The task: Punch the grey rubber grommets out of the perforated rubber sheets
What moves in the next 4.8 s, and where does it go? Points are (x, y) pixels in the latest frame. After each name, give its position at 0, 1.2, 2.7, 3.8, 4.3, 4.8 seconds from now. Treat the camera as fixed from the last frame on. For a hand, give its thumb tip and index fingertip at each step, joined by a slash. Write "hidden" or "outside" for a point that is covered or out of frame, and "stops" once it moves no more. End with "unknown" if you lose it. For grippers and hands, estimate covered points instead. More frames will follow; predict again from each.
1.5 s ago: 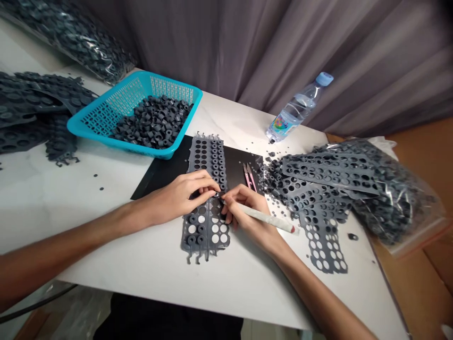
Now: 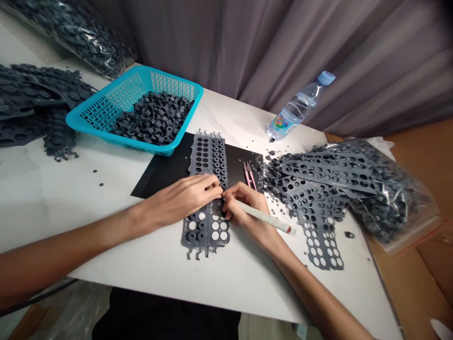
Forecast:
white pen-shaped craft knife: (260, 215) (271, 212) (269, 212) stops
left hand: (216, 193)/(221, 198) (223, 187)/(231, 188) (226, 192)/(232, 185) (227, 197)/(232, 188) (227, 197)/(232, 191) (226, 197)/(231, 192)
right hand: (225, 197)/(227, 202) (236, 185)/(236, 192) (234, 187)/(234, 194) (233, 189)/(233, 196) stops

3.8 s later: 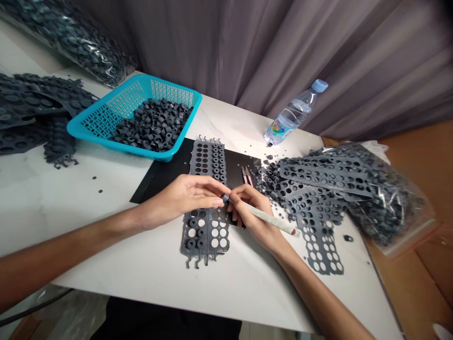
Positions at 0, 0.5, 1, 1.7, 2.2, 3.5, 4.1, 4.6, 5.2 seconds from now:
white pen-shaped craft knife: (268, 218) (267, 217) (267, 218) (266, 220) (263, 229) (276, 215) (276, 220) (276, 222) (283, 231)
small grey rubber grommet: (226, 198) (226, 199) (226, 200) (225, 198) (224, 201) (224, 198) (181, 126) hidden hidden
left hand: (225, 203)/(231, 193) (225, 202)/(231, 196) (225, 203)/(230, 198) (223, 198)/(225, 193) (227, 197)/(223, 195) (226, 207)/(227, 196) (182, 138)/(183, 132) (154, 129)/(160, 126) (227, 191)/(231, 184)
right hand: (232, 194)/(231, 201) (231, 194)/(231, 201) (231, 195)/(230, 202) (232, 196)/(230, 199) (226, 205)/(226, 202) (245, 187)/(246, 192) (242, 190)/(242, 196) (241, 191)/(242, 198) (249, 197)/(248, 199)

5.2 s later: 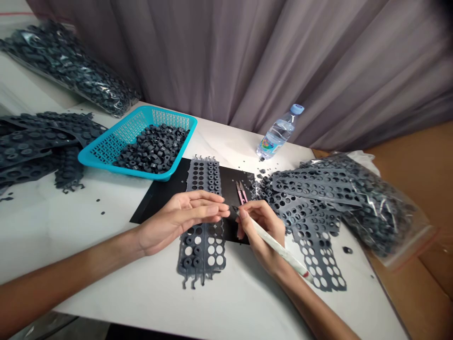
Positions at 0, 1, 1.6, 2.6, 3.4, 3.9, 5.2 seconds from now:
white pen-shaped craft knife: (275, 245) (272, 247) (265, 241) (260, 230) (258, 232) (266, 231) (256, 233)
left hand: (219, 208)/(223, 200) (222, 210)/(220, 210) (210, 190)/(202, 211) (219, 229)/(220, 207) (220, 215)/(221, 213) (215, 197)/(216, 198) (215, 218)/(216, 209)
right hand: (241, 212)/(241, 214) (239, 214)/(239, 216) (234, 214)/(235, 217) (230, 217)/(230, 217) (228, 218)/(228, 220) (233, 210)/(233, 215) (224, 214)/(223, 219)

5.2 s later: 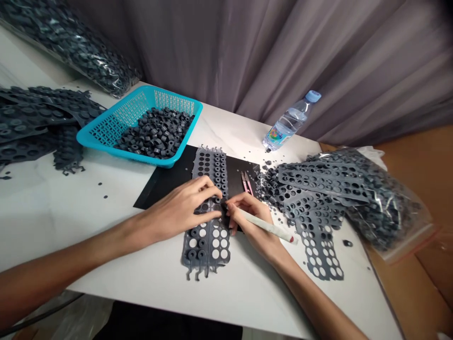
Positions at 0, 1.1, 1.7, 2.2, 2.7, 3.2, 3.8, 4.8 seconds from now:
left hand: (220, 207)/(221, 198) (214, 171)/(212, 176) (218, 190)/(226, 192) (218, 193)/(226, 192) (218, 190)/(227, 192) (190, 160)/(195, 152) (219, 227)/(220, 195) (222, 186)/(224, 192)
right hand: (230, 204)/(228, 209) (229, 202)/(229, 207) (233, 198)/(232, 204) (231, 199)/(231, 205) (231, 199)/(230, 205) (230, 199)/(230, 204) (233, 204)/(236, 196) (233, 206)/(233, 204)

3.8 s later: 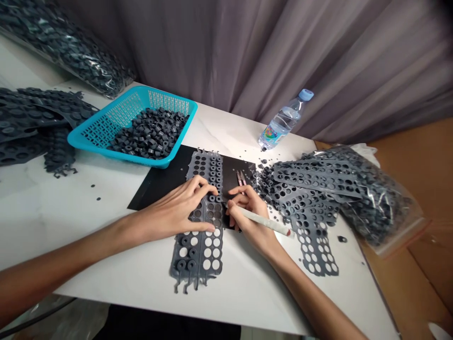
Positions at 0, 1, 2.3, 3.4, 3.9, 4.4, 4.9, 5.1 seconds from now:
white pen-shaped craft knife: (260, 219) (256, 223) (261, 220) (260, 220) (254, 221) (252, 221) stops
left hand: (215, 227)/(216, 195) (216, 185)/(219, 191) (218, 190)/(226, 196) (185, 162)/(187, 157) (212, 210)/(214, 197) stops
right hand: (229, 203)/(232, 195) (228, 205)/(228, 203) (229, 195)/(230, 202) (228, 200)/(228, 204) (224, 204)/(222, 208) stops

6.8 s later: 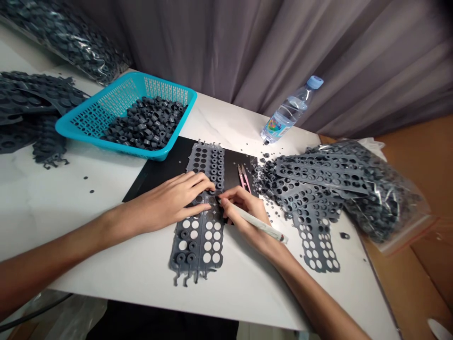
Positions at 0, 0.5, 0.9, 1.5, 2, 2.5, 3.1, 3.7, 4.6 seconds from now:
white pen-shaped craft knife: (253, 220) (252, 218) (251, 217) (251, 218) (257, 215) (257, 215) (255, 215) (254, 214) (260, 212)
left hand: (211, 205)/(216, 192) (211, 205)/(214, 192) (212, 195)/(217, 193) (215, 190)/(217, 192) (213, 186)/(216, 190) (212, 186)/(216, 191) (213, 187)/(217, 193) (211, 160)/(209, 164) (219, 192)/(227, 193)
right hand: (223, 200)/(221, 202) (223, 199)/(221, 201) (222, 199)/(222, 204) (223, 199)/(222, 204) (224, 197)/(224, 202) (224, 195)/(223, 199) (222, 195)/(222, 199) (222, 195)/(222, 200) (231, 187)/(228, 193)

